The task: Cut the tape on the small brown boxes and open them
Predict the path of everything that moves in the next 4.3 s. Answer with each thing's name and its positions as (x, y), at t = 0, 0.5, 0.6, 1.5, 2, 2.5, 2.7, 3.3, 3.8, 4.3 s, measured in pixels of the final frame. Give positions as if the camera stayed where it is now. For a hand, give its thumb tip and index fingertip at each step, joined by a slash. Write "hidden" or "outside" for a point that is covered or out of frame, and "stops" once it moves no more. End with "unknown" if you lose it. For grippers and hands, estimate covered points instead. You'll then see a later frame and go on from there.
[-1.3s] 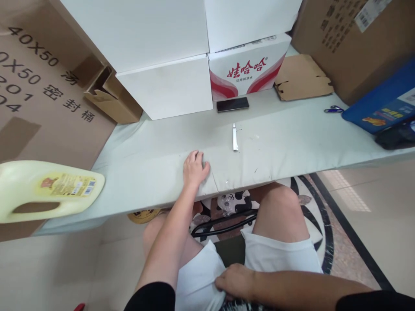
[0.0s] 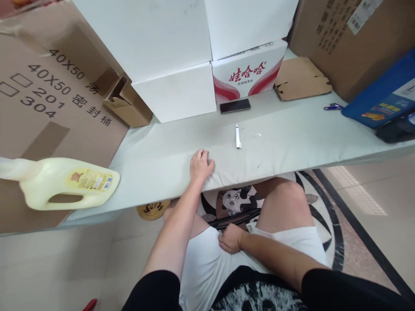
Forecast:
small brown taped box: (128, 105) (128, 105) (128, 105) (128, 105) (128, 105) (133, 106) (134, 106) (135, 109) (138, 127) (147, 127)
left hand: (210, 159)/(209, 152) (210, 160)/(208, 152) (210, 160)/(208, 152) (206, 161)/(206, 154) (151, 115)/(143, 105) (143, 106)/(125, 96) (140, 105)/(119, 95) (128, 111)/(130, 107) (120, 140)/(123, 141) (141, 137)/(134, 139)
right hand: (222, 251)/(221, 242) (223, 244)/(224, 239) (219, 243)/(221, 241) (205, 157)/(211, 163) (203, 162)/(210, 167) stops

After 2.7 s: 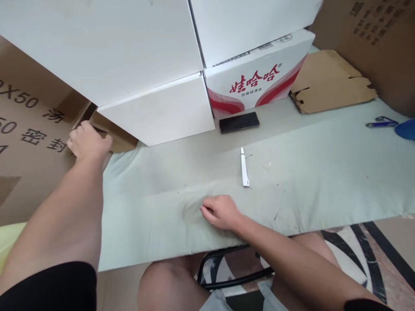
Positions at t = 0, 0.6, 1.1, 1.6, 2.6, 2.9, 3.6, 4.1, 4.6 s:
small brown taped box: (113, 132) (111, 139) (115, 165) (126, 165) (199, 175) (199, 192) (207, 201) (209, 199) (207, 197)
left hand: (116, 135)/(87, 125) (98, 149)/(97, 144) (81, 198)/(83, 202) (111, 191)/(102, 192) (168, 204)/(168, 205) (157, 223)/(157, 224) (144, 214)/(150, 200) (162, 201)/(167, 186) (155, 200)/(159, 189)
right hand: (201, 209)/(208, 215) (201, 208)/(208, 215) (202, 208)/(209, 217) (202, 210)/(210, 218) (232, 213)/(232, 213) (265, 179)/(255, 178) (260, 182)/(238, 178) (246, 197)/(245, 173) (252, 200)/(238, 175)

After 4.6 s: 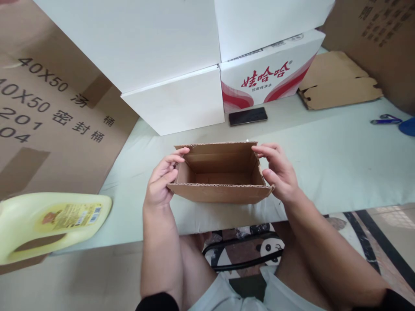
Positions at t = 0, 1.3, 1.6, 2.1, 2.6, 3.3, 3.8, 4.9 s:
small brown taped box: (220, 173) (219, 172) (220, 168) (220, 166) (221, 171) (225, 171) (228, 171) (166, 135)
left hand: (176, 170)/(178, 162) (195, 171)/(192, 157) (194, 169)/(191, 157) (171, 155)/(172, 151) (192, 163)/(189, 167) (207, 173)/(205, 159) (219, 187)/(211, 161) (146, 154)/(165, 148)
right hand: (262, 171)/(251, 149) (249, 170)/(240, 173) (275, 167)/(246, 165) (254, 166)/(260, 143) (252, 165)/(248, 155) (253, 167)/(244, 165) (255, 175)/(246, 167) (250, 163)/(244, 148)

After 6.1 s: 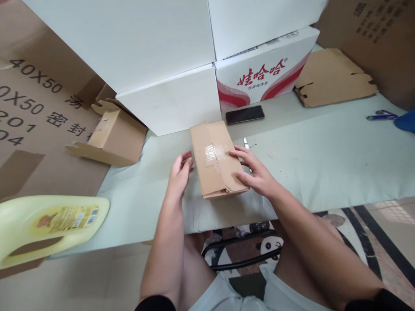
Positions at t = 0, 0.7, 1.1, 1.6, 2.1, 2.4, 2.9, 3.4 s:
white utility knife: (246, 145) (246, 145) (244, 152) (241, 159) (261, 141) (269, 147) (280, 157) (258, 167)
left hand: (193, 157)/(193, 152) (209, 167)/(208, 154) (208, 168)/(208, 155) (208, 169)/(208, 154) (208, 169)/(209, 154) (210, 169)/(211, 154) (218, 170)/(220, 156) (226, 174)/(229, 160)
right hand: (233, 174)/(226, 154) (236, 164)/(229, 152) (241, 170)/(239, 163) (247, 163)/(241, 151) (249, 154)/(258, 136) (262, 143)/(265, 143) (261, 151)/(260, 146) (238, 162)/(238, 151)

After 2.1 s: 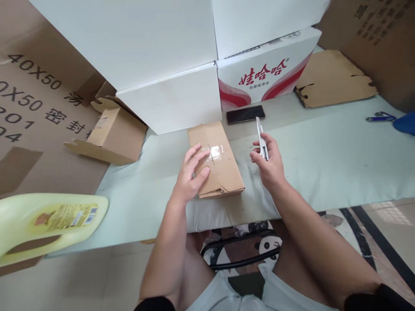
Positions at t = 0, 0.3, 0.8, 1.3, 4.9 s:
small brown taped box: (215, 160) (217, 160) (224, 161) stops
white utility knife: (262, 141) (270, 147) (281, 157) (259, 166) (258, 170)
left hand: (209, 168)/(210, 153) (211, 168)/(212, 153) (219, 169)/(221, 155) (227, 173)/(230, 159) unknown
right hand: (250, 153)/(259, 136) (263, 143)/(265, 142) (263, 150)/(262, 145) (240, 161)/(239, 150) (240, 162)/(239, 162)

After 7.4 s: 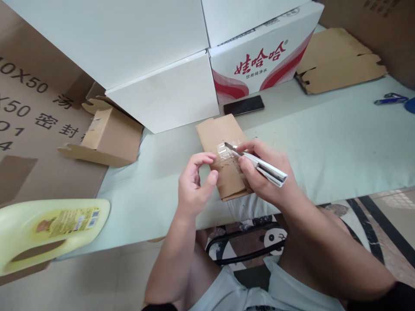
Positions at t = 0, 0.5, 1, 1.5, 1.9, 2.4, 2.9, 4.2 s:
white utility knife: (259, 165) (254, 167) (254, 167) (255, 168) (255, 169) (256, 170) (258, 171) (276, 177)
left hand: (217, 169)/(213, 166) (225, 172)/(225, 162) (225, 173)/(224, 162) unknown
right hand: (240, 158)/(237, 156) (235, 160)/(232, 159) (236, 162)/(233, 160) (237, 164)/(234, 161) (236, 164)/(233, 162) (238, 165)/(236, 164) (238, 165)/(237, 166) (254, 169)/(250, 173)

